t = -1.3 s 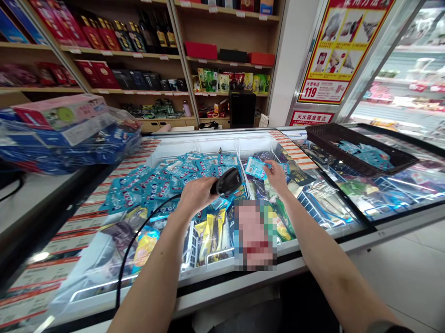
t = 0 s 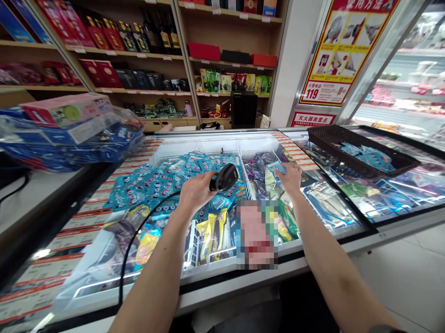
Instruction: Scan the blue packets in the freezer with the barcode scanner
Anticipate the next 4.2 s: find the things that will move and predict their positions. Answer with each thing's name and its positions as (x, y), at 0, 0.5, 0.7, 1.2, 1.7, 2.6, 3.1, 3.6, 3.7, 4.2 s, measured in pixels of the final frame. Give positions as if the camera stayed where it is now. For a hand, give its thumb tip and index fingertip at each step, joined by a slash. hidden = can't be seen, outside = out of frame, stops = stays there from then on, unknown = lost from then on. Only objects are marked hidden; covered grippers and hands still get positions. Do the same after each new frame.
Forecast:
black corded barcode scanner: (225, 178) (219, 171) (213, 167) (211, 167) (212, 168) (215, 171) (227, 179) (228, 179) stops
small blue packet: hidden hidden (237, 190) (239, 188) (238, 189) (248, 172) stops
left hand: (216, 187)/(216, 176) (211, 183)/(210, 173) (207, 180)/(205, 170) (206, 179)/(203, 170) (208, 180)/(202, 172) (210, 182)/(205, 175) (216, 189)/(217, 179) (218, 189)/(218, 181) stops
right hand: (277, 170)/(282, 165) (268, 170)/(268, 166) (250, 178)/(249, 179) (232, 196)/(237, 186) (231, 199)/(235, 184) (256, 168)/(256, 166) (260, 165)/(260, 164) stops

